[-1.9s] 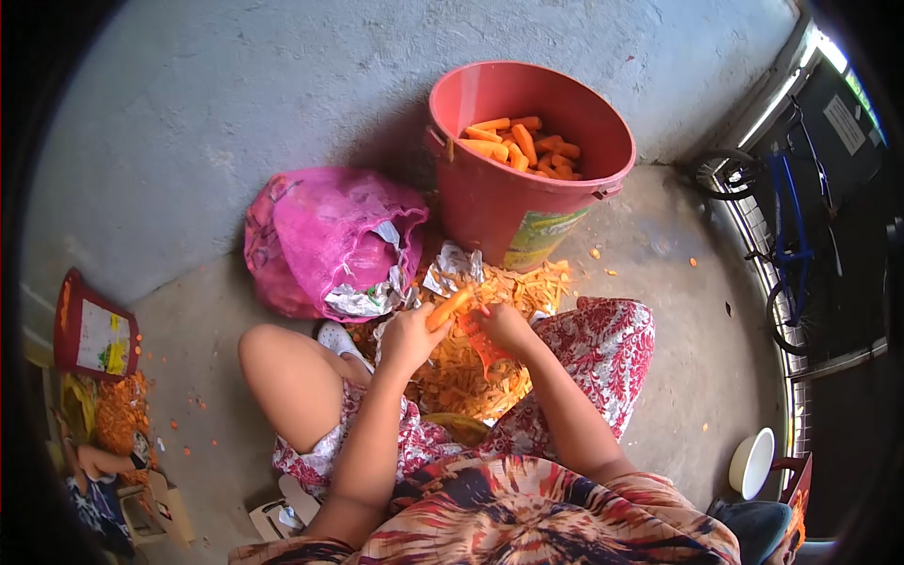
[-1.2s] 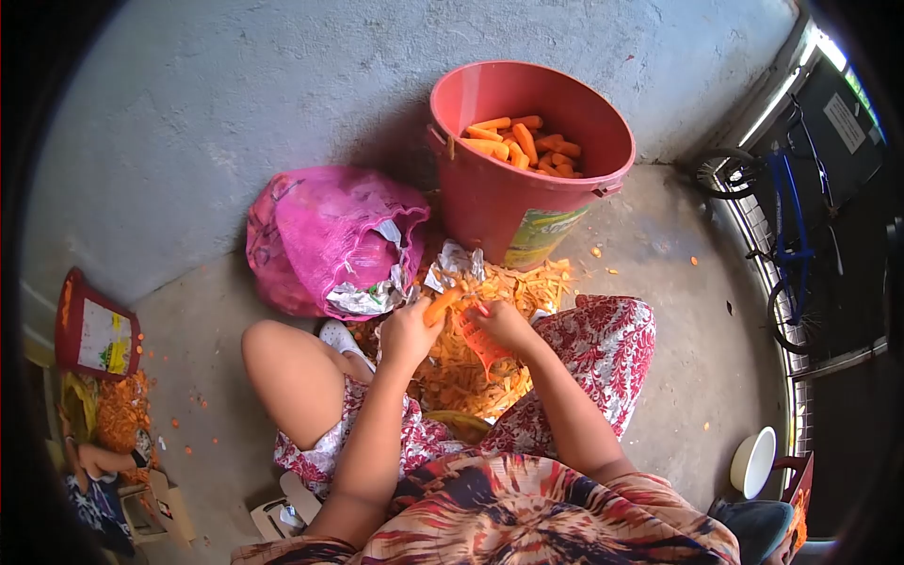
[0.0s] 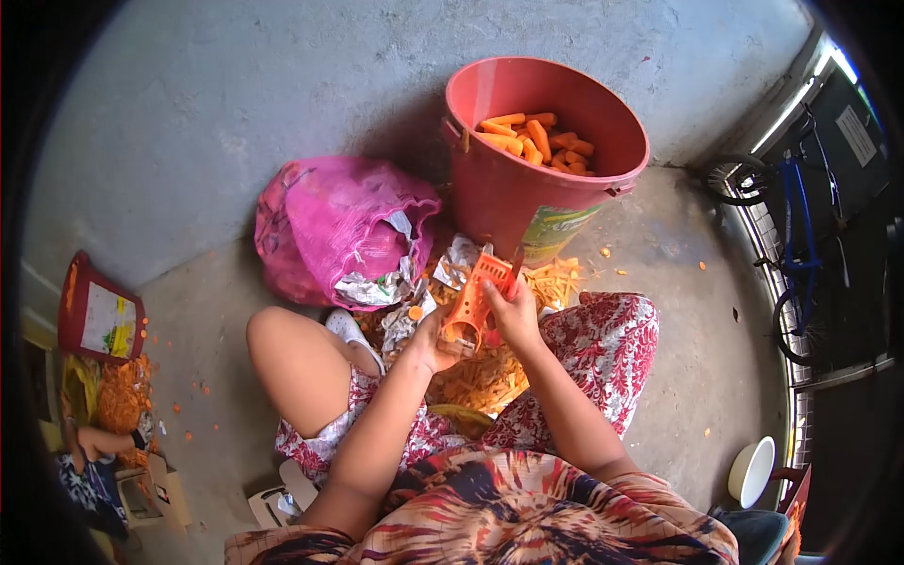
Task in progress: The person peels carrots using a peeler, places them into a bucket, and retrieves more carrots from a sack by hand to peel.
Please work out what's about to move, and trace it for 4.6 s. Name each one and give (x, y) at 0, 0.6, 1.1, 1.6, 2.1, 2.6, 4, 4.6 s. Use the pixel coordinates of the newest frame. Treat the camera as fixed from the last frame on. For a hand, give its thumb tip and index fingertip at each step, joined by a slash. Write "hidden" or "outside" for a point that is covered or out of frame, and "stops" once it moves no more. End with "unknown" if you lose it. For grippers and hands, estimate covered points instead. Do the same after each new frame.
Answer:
slender orange carrot: (458, 328) (457, 337) (455, 314) (461, 329) (455, 311) (456, 331) (458, 316) (451, 296)
orange plastic peeler: (475, 301) (469, 307) (511, 274) (485, 296) (477, 300) (472, 304) (542, 265) (496, 333)
small red-handled knife: (514, 274) (500, 280) (547, 253) (518, 270) (516, 268) (505, 276) (585, 251) (491, 303)
left hand: (456, 301)/(475, 303) (451, 304)/(470, 306) (448, 300)/(465, 311) (461, 308)/(476, 322) (450, 295)/(472, 296) (452, 297)/(472, 298) (449, 298)/(469, 316) (460, 311)/(439, 305)
right hand: (486, 283)/(489, 275) (475, 286)/(477, 278) (519, 260)/(522, 253) (495, 276)/(500, 268) (488, 277)/(488, 270) (477, 287)/(481, 272) (556, 251)/(559, 247) (491, 315)/(485, 311)

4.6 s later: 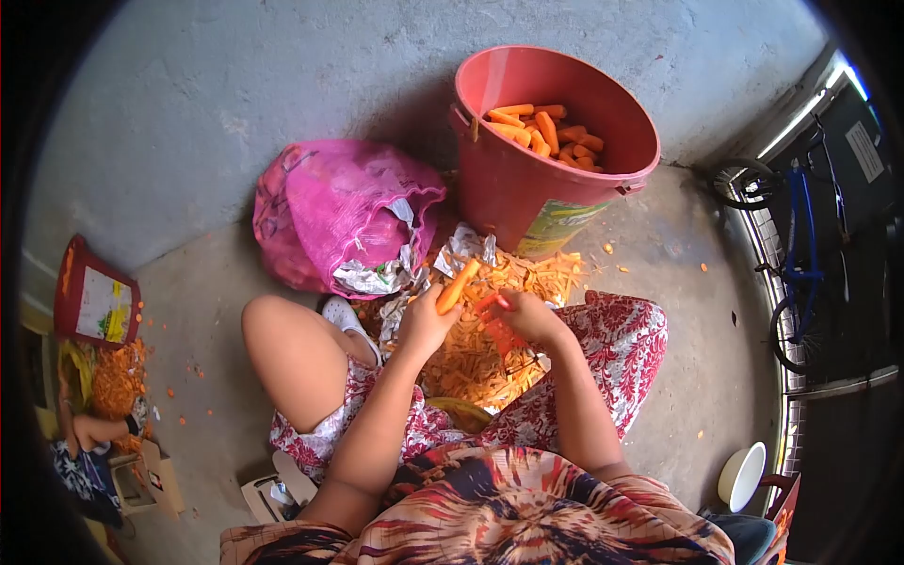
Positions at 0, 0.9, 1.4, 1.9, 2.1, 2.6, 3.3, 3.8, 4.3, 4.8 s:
slender orange carrot: (455, 290) (498, 301) (449, 315) (443, 311) (443, 297) (451, 301) (465, 327) (601, 107) hidden hidden
orange plastic peeler: (500, 329) (516, 329) (489, 326) (487, 339) (491, 341) (481, 344) (485, 362) (474, 373) (528, 278) (489, 276)
small red-handled knife: (496, 298) (527, 271) (497, 296) (489, 305) (485, 306) (478, 312) hidden hidden hidden (464, 256)
pink mesh sack: (346, 218) (346, 218) (346, 218) (346, 218) (346, 218) (346, 218) (346, 218) (346, 218) (346, 218) (350, 198)
left hand: (463, 305)/(442, 298) (480, 328)/(487, 298) (458, 293)/(465, 300) (445, 284)/(462, 298) (447, 305)/(435, 283) (453, 314)/(444, 294) (479, 351)/(473, 343) (590, 127)/(580, 83) (388, 246)/(389, 248) (344, 176)/(340, 172)
right hand: (496, 311)/(489, 307) (508, 282)/(500, 276) (492, 308)/(497, 306) (487, 318)/(485, 315) (483, 320)/(483, 319) (471, 320)/(478, 324) (476, 339)/(482, 341) (463, 354)/(466, 359) (515, 257)/(506, 262) (475, 259)/(472, 261)

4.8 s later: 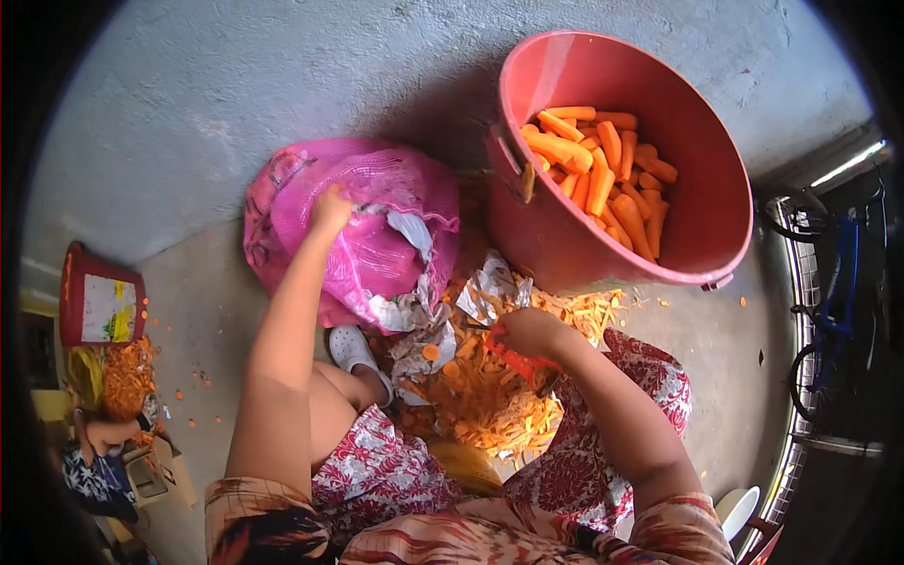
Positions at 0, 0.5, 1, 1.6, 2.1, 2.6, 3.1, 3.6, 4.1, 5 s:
thick orange carrot: hidden (328, 189) (328, 189) (328, 189) hidden hidden hidden (303, 162) (437, 385) (501, 554)
orange plastic peeler: (520, 360) (504, 362) (480, 366) (478, 366) (471, 369) (469, 369) (467, 368) (469, 357) (509, 346) (565, 429)
small red-handled knife: (492, 331) (468, 336) (444, 344) (444, 345) (435, 350) (433, 349) (431, 347) (443, 334) (565, 293) (638, 402)
left hand: (346, 199)/(341, 190) (306, 194)/(302, 187) (331, 193)/(325, 186) (329, 203)/(320, 188) (341, 198)/(342, 189) (346, 191)/(344, 189) (338, 198)/(334, 191) (286, 133)/(311, 143) (421, 320)/(456, 331) (496, 477)/(532, 488)
right hand: (505, 338)/(501, 336) (490, 347)/(487, 342) (465, 348)/(467, 348) (465, 347)/(469, 346) (456, 353)/(459, 350) unknown

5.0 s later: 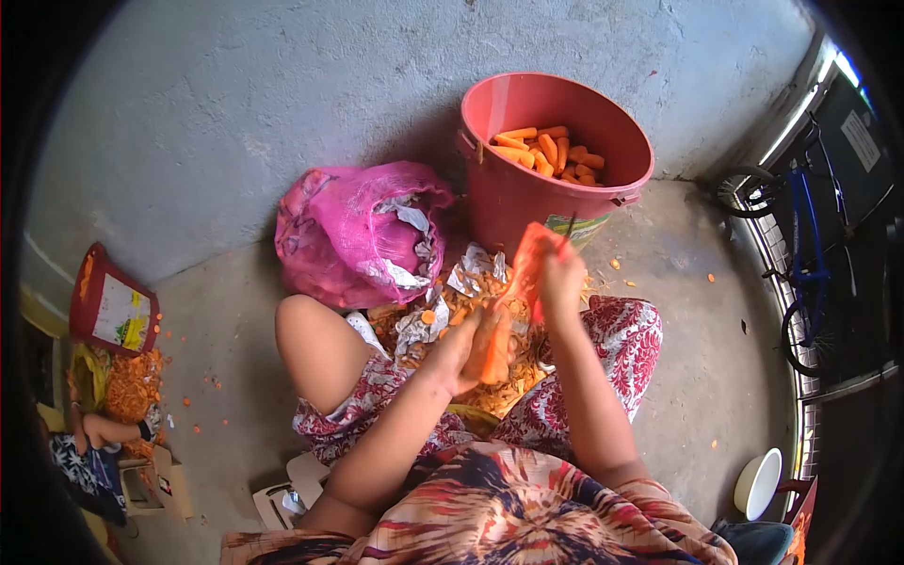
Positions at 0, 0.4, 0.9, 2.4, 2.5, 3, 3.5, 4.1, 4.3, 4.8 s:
thick orange carrot: (490, 346) (471, 344) (484, 357) (470, 357) (472, 357) (470, 357) (484, 364) (484, 362) (484, 364) (477, 351)
orange plastic peeler: (524, 273) (496, 311) (548, 262) (487, 315) (483, 320) (532, 285) (518, 300) (497, 329) (496, 329) (511, 314)
small red-handled knife: (566, 240) (535, 273) (584, 241) (526, 274) (520, 281) (573, 252) (554, 270) (539, 286) (537, 288) (554, 275)
left hand: (479, 304)/(510, 319) (464, 306)/(490, 307) (474, 323)/(499, 331) (468, 319)/(490, 321) (469, 319)/(488, 318) (461, 325)/(482, 336) (480, 336)/(504, 348) (472, 321)/(498, 324) (477, 326)/(501, 332) (469, 320)/(493, 324)
right hand: (546, 242)/(538, 243) (516, 269)/(505, 275) (569, 234)/(562, 235) (506, 271)/(495, 278) (504, 277)/(495, 283) (554, 253)/(546, 251) (539, 269)/(533, 272) (520, 285)/(510, 298) (519, 289)/(514, 298) (532, 273)/(519, 283)

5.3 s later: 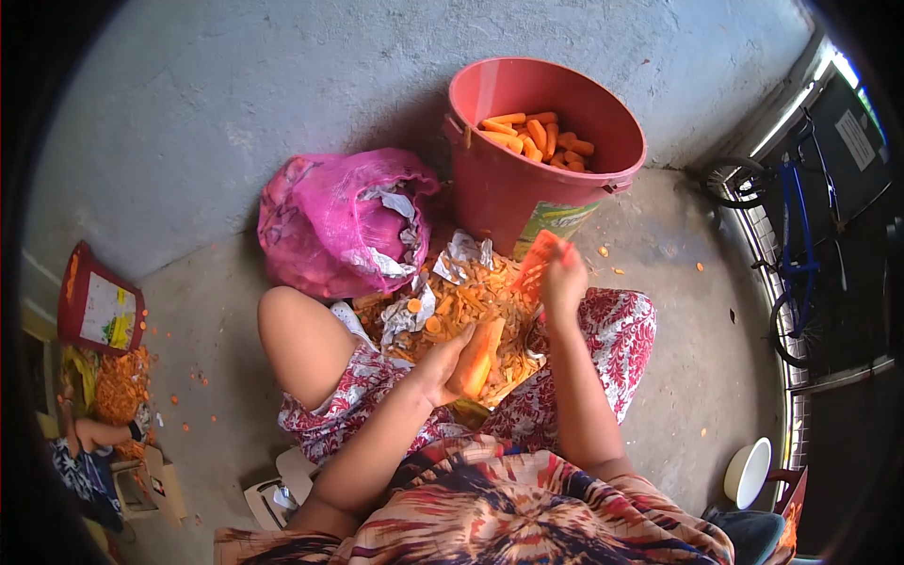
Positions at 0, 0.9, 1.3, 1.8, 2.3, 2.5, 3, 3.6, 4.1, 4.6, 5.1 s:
thick orange carrot: (477, 357) (475, 359) (474, 355) (477, 358) (477, 353) (478, 356) (477, 358) (447, 315) stops
orange plastic peeler: (535, 270) (548, 261) (484, 317) (543, 266) (487, 316) (553, 263) (486, 321) (504, 340) (486, 362) stops
small red-handled knife: (568, 249) (584, 240) (521, 272) (583, 240) (523, 272) (589, 247) (520, 278) (502, 301) (474, 326) stops
left hand: (471, 324)/(497, 340) (468, 325)/(492, 336) (469, 313)/(492, 315) (470, 324)/(494, 336) (471, 310)/(495, 316) (473, 322)/(495, 335) (468, 318)/(494, 327) (460, 336)/(449, 301) (460, 337)/(455, 309) (458, 340)/(453, 322) (469, 333)/(467, 317)
right hand: (560, 246)/(549, 248) (571, 235)/(561, 243) (501, 271)/(499, 294) (566, 235)/(554, 239) (507, 273)/(501, 289) (576, 244)/(567, 241) (508, 275)/(501, 287) (494, 311)/(512, 322) (478, 339)/(484, 338) stops

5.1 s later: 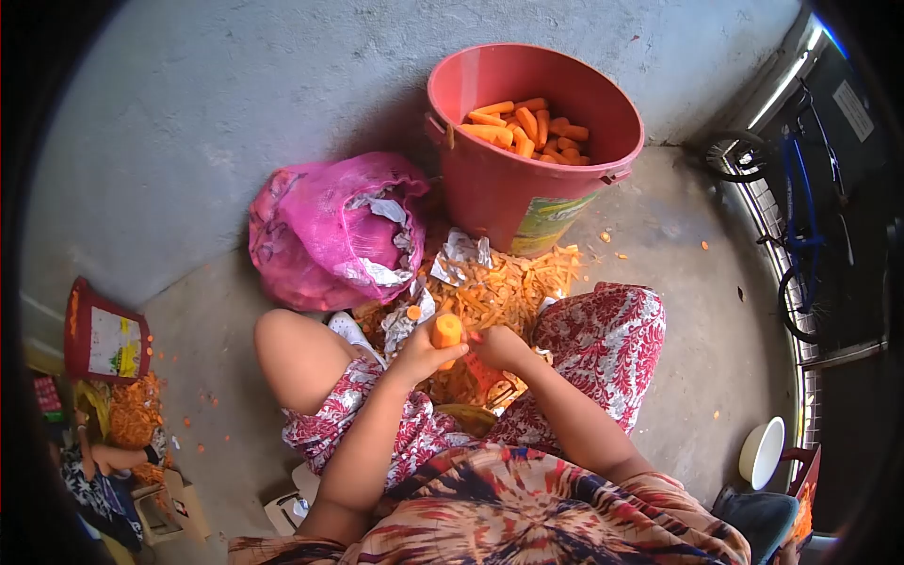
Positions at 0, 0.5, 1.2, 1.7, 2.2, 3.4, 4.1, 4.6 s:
thick orange carrot: (446, 338) (448, 328) (440, 326) (442, 328) (445, 332) (474, 332) (528, 102) (528, 102)
orange plastic peeler: (484, 376) (483, 364) (488, 366) (478, 370) (478, 374) (477, 395) (478, 385) (471, 379)
small red-handled knife: (470, 336) (479, 309) (476, 326) (461, 336) (467, 341) hidden hidden hidden
left hand: (466, 350)/(463, 333) (464, 345)/(453, 322) (451, 349)/(441, 323) (450, 348)/(438, 323) (452, 350)/(443, 324) (460, 354)/(462, 329) (357, 218)/(356, 221) (321, 231)/(315, 233)
right hand: (474, 345)/(484, 348) (469, 322)/(465, 330) (480, 335)/(485, 334) (474, 348)/(476, 344) (473, 352)/(478, 350) (472, 387)/(474, 384) (467, 368)/(471, 372) (453, 362)/(458, 364)

